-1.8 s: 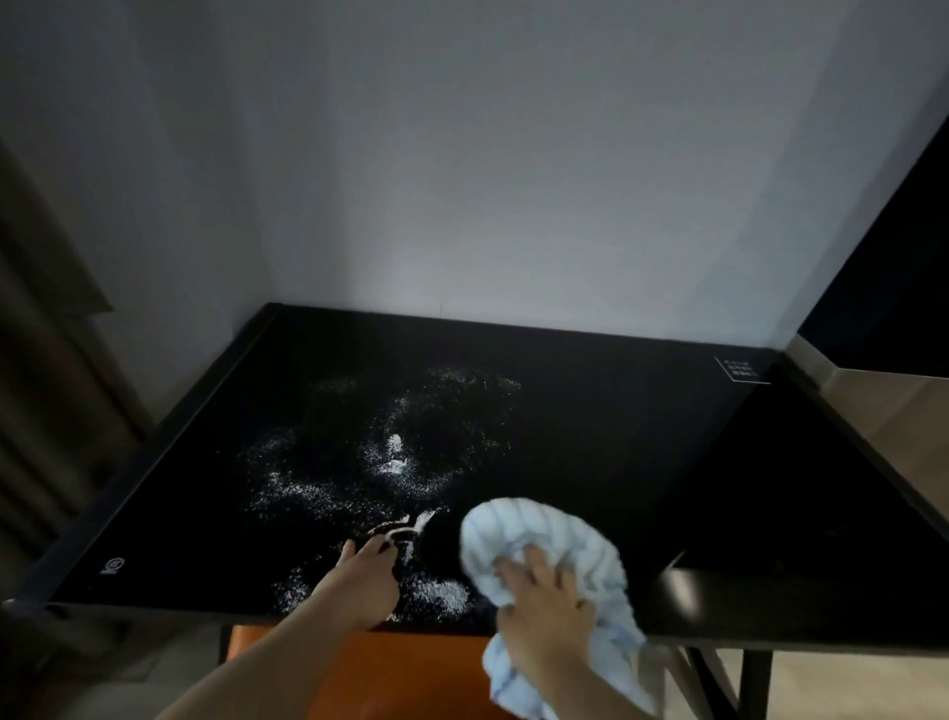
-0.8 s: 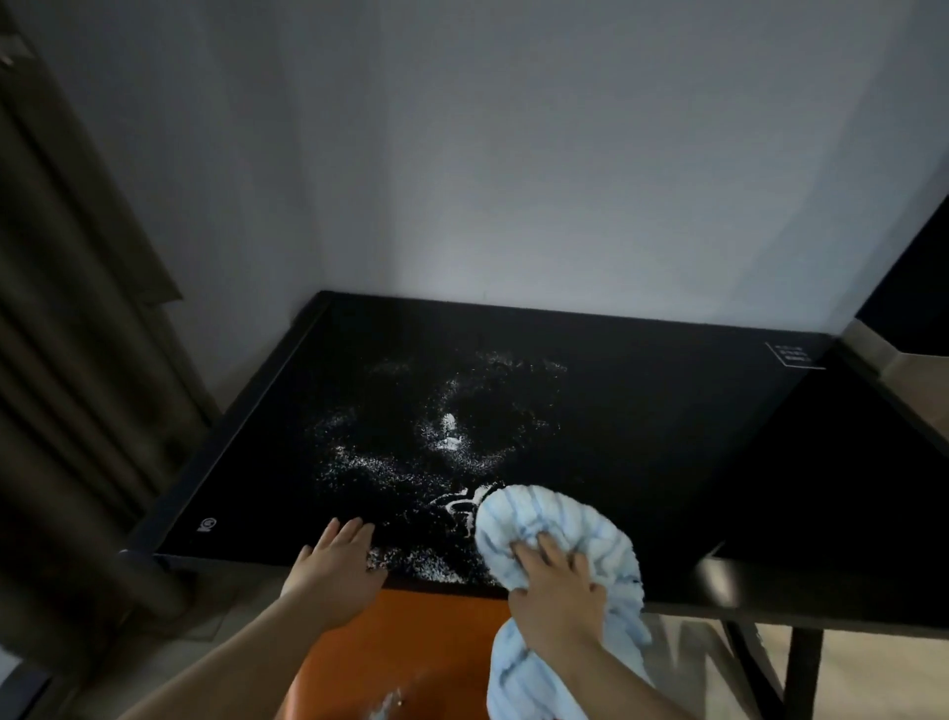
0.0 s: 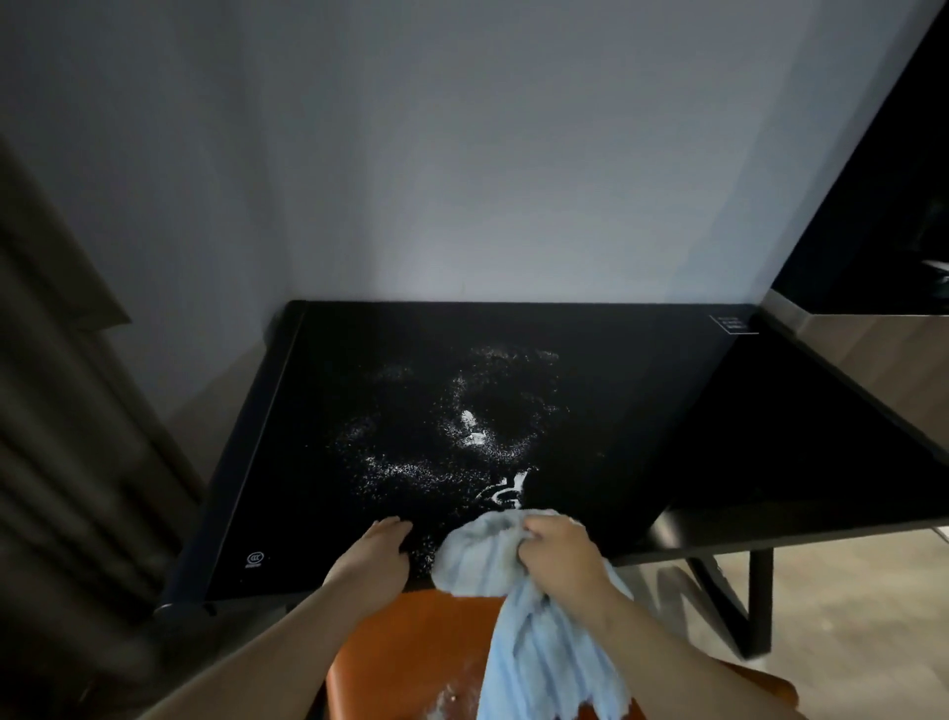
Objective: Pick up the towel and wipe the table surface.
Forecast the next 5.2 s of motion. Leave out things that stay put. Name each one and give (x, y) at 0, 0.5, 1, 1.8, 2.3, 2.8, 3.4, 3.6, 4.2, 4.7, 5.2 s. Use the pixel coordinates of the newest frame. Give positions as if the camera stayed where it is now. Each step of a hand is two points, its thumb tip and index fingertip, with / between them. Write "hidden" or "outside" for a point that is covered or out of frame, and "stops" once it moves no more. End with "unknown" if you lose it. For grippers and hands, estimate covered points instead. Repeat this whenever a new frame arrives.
light blue striped towel: (529, 598) (585, 594) (467, 574) (4, 656) (114, 429) (243, 356) (313, 340) (309, 326) (326, 326) (319, 330) (331, 346)
left hand: (400, 544)/(408, 508) (395, 505)/(404, 486) (395, 475)/(434, 496) outside (121, 340)/(162, 364) (244, 287)/(248, 280) (336, 320)/(347, 290) (336, 313)/(337, 294) (350, 313)/(349, 298) (346, 317)/(342, 302) (370, 345)/(377, 337)
right hand: (527, 537)/(523, 556) (572, 519)/(576, 529) (473, 534)/(484, 542) (31, 562)/(29, 538) (137, 390)/(136, 374) (297, 331)/(304, 320) (364, 331)/(370, 324) (373, 327)/(382, 315) (395, 338)/(407, 322) stops

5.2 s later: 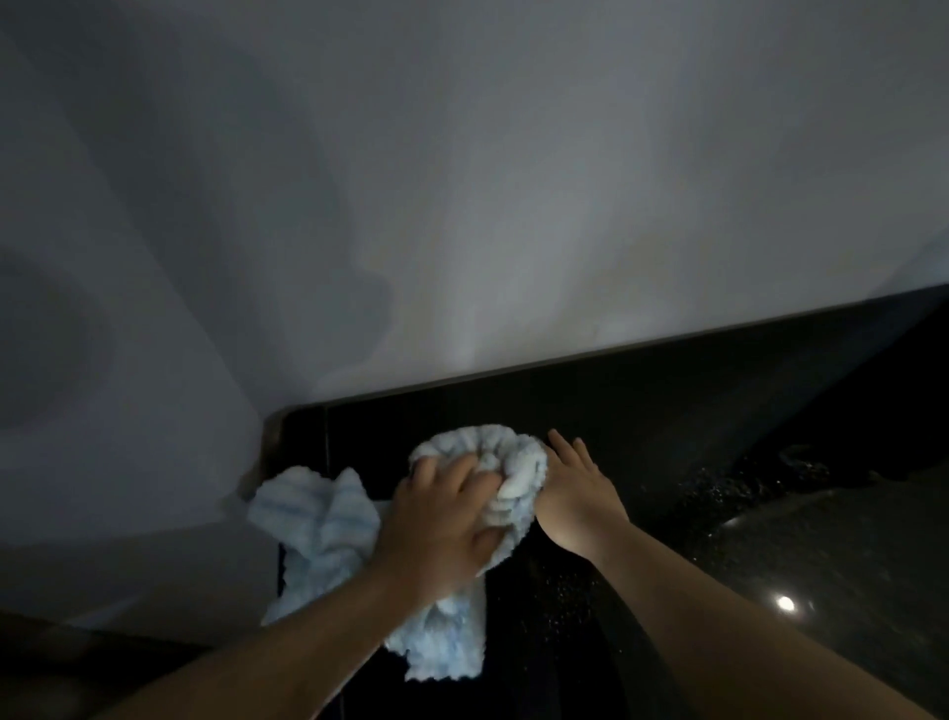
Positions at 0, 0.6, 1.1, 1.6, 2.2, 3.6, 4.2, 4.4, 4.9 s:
light blue striped towel: (415, 542) (457, 462) (539, 478) (589, 505) (630, 493) (706, 543) (932, 518) (933, 559) (942, 638)
left hand: (503, 537)/(496, 493) (534, 417)/(515, 380) (623, 455)/(614, 411) (670, 506)/(677, 459) (711, 491)/(727, 457) (758, 575)/(808, 583) outside (905, 395)/(927, 457) (755, 512)/(732, 442)
right hand: (526, 476)/(527, 427) (645, 458)/(625, 416) (746, 461)/(720, 420) (788, 488)/(762, 444) (838, 524)/(854, 480) (920, 542)/(917, 521) outside outside outside

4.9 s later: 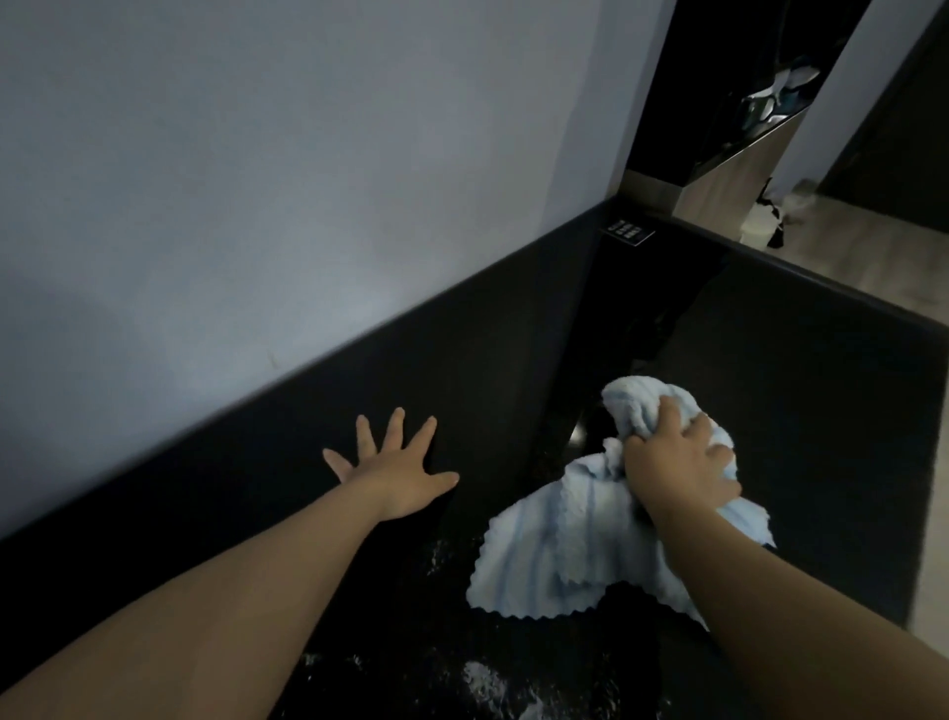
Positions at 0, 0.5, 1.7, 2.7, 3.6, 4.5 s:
light blue striped towel: (615, 505) (587, 506) (563, 618) (526, 671) (440, 706) outside
left hand: (456, 474)/(432, 415) (424, 453)/(433, 415) (388, 501)/(418, 459) (334, 607)/(364, 548) (163, 658)/(198, 590) outside/(95, 697)
right hand: (635, 433)/(667, 396) (524, 431)/(527, 386) (467, 536)/(473, 516) (454, 583)/(427, 525) (356, 591)/(339, 532) outside/(218, 700)

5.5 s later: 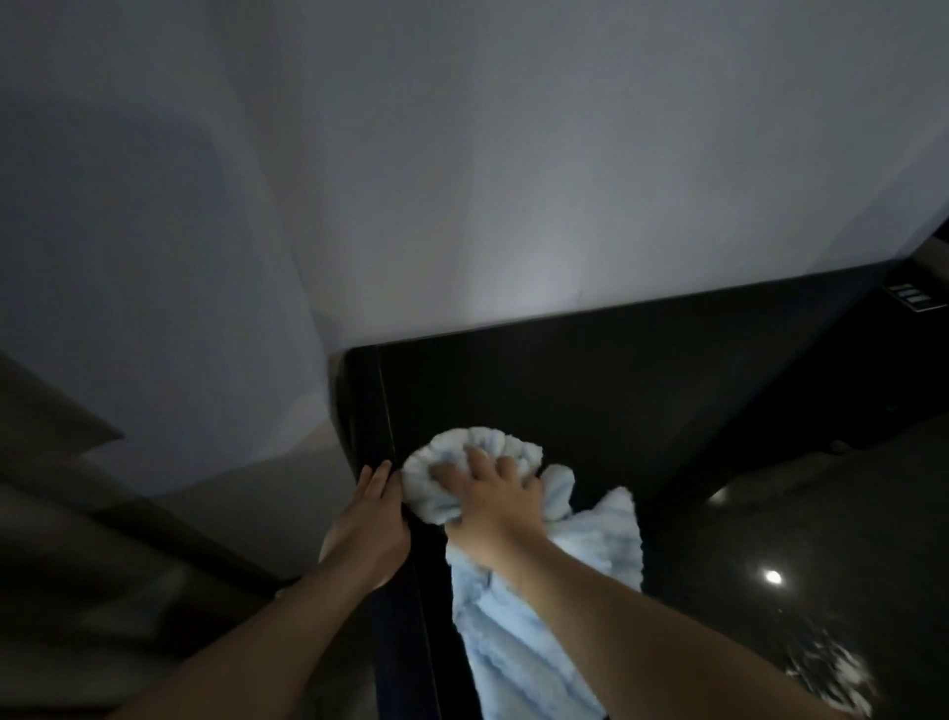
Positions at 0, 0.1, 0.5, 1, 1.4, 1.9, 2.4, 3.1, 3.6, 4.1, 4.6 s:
light blue striped towel: (522, 564) (525, 573) (548, 604) (540, 627) (580, 644) (571, 703) outside outside outside outside outside
left hand: (400, 500)/(394, 453) (398, 510)/(393, 462) (404, 533)/(399, 476) (412, 565)/(405, 497) (411, 566)/(410, 501) (399, 609)/(401, 538) (391, 645)/(381, 581) (372, 678)/(388, 601) (402, 707)/(418, 624) outside/(428, 686) outside
right hand: (447, 508)/(435, 460) (457, 525)/(442, 477) (481, 545)/(477, 476) (466, 585)/(442, 519) (516, 571)/(510, 499) (489, 661)/(483, 576) (450, 712)/(442, 616) (509, 699)/(528, 604) outside/(558, 634) outside/(595, 718) outside

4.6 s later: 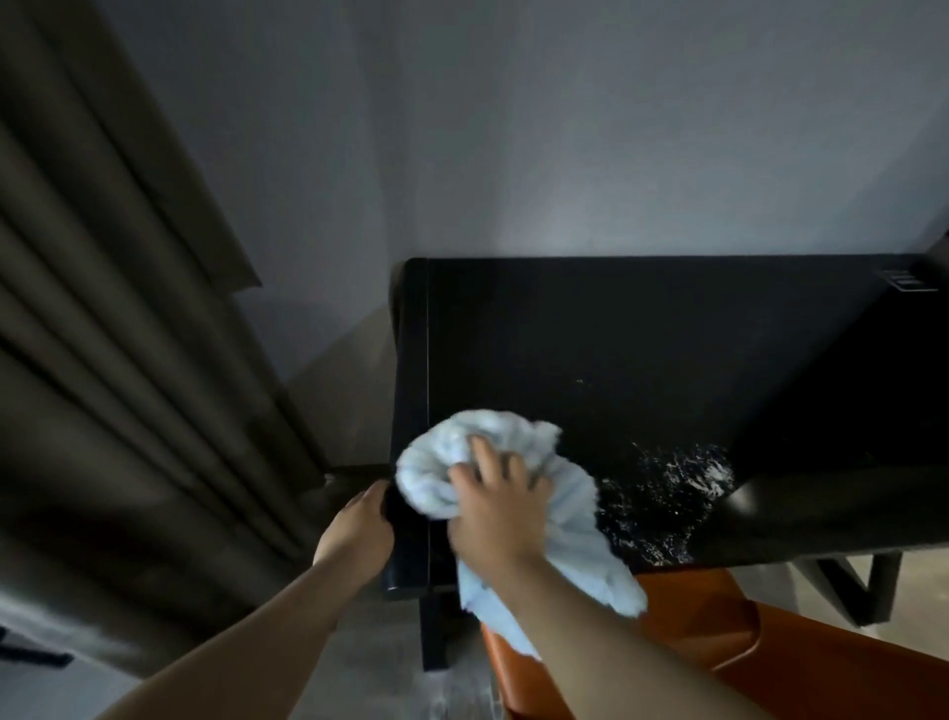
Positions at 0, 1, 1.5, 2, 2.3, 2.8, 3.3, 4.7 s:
light blue striped towel: (519, 520) (466, 451) (470, 455) (467, 519) (461, 562) (529, 622) (422, 514) (494, 440)
left hand: (385, 500)/(393, 475) (364, 427)/(371, 402) (335, 459)/(342, 445) (356, 490)/(368, 472) (362, 498)/(379, 481) (353, 476)/(371, 450) (425, 449)/(437, 433) (376, 420)/(383, 401)
right hand: (466, 534)/(460, 485) (441, 367)/(454, 333) (404, 400)/(412, 380) (386, 529)/(403, 511) (391, 576)/(409, 565) (457, 582)/(483, 560) (468, 356)/(513, 394) (485, 401)/(501, 364)

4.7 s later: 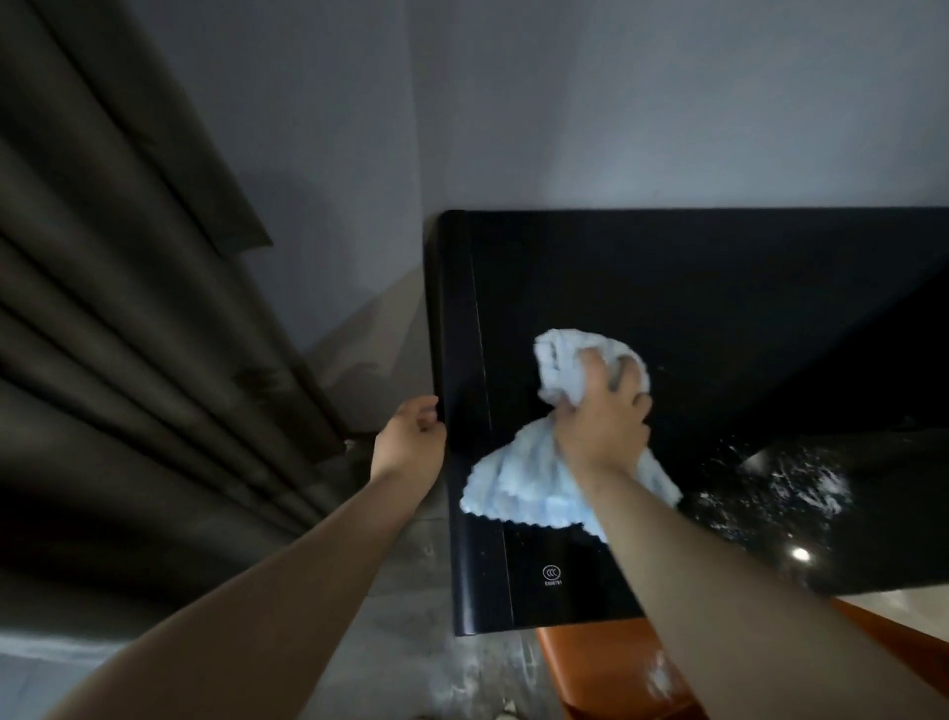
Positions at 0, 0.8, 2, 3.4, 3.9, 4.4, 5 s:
light blue striped towel: (571, 445) (581, 573) (648, 577) (866, 517) (826, 530) (895, 536) (826, 545)
left hand: (432, 423)/(435, 397) (424, 490)/(424, 455) (546, 528)/(561, 472) (668, 509)/(617, 442) (673, 512)/(622, 442) (672, 508)/(620, 442) (663, 501)/(624, 444)
right hand: (559, 399)/(578, 354) (564, 541)/(567, 486) (644, 557)/(645, 497) (832, 475)/(818, 422) (783, 481)/(774, 428) (853, 495)/(857, 448) (806, 496)/(792, 444)

